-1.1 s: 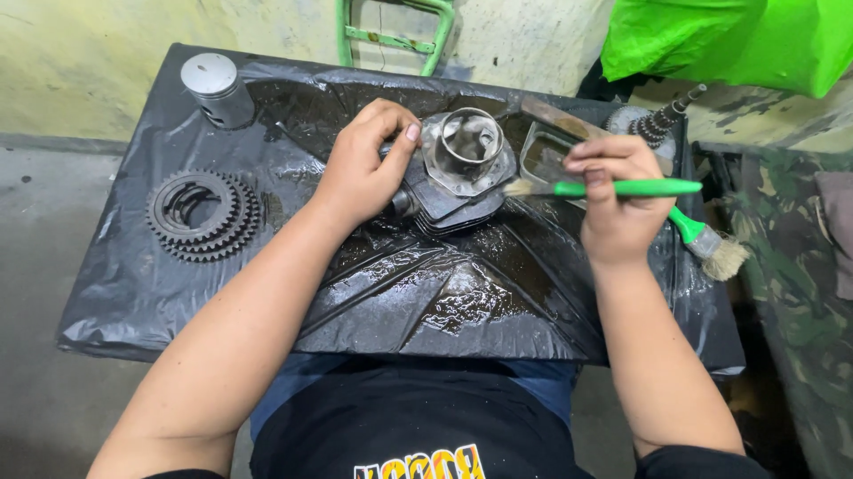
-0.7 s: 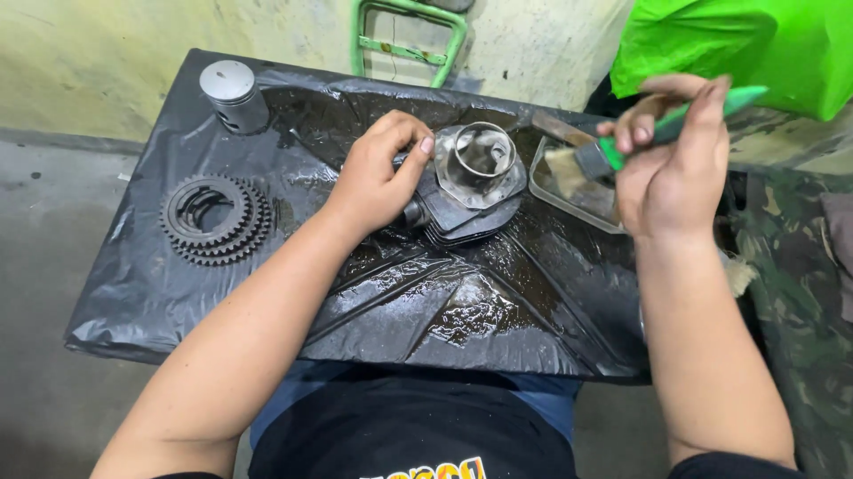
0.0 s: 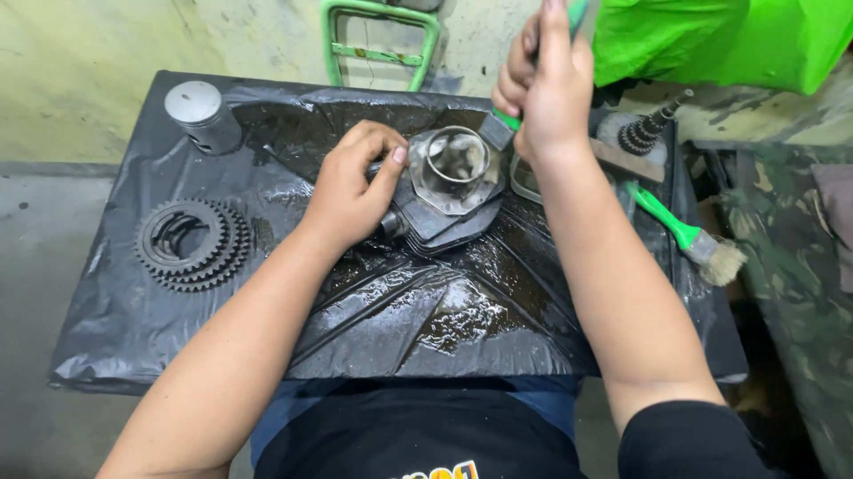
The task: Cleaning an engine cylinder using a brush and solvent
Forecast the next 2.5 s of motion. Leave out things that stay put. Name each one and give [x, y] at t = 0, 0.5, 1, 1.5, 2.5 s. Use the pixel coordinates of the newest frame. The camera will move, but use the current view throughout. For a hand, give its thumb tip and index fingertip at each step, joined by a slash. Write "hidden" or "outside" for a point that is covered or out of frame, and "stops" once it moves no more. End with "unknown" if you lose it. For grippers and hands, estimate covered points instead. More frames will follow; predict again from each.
green-handled paintbrush with wet bristles: [529, 84] [546, 96] [542, 106] [533, 107] [531, 111]
right hand: [558, 2]/[535, 49] [605, 22]/[560, 62] [597, 46]/[551, 76] [582, 40]/[535, 77] [569, 29]/[534, 71]

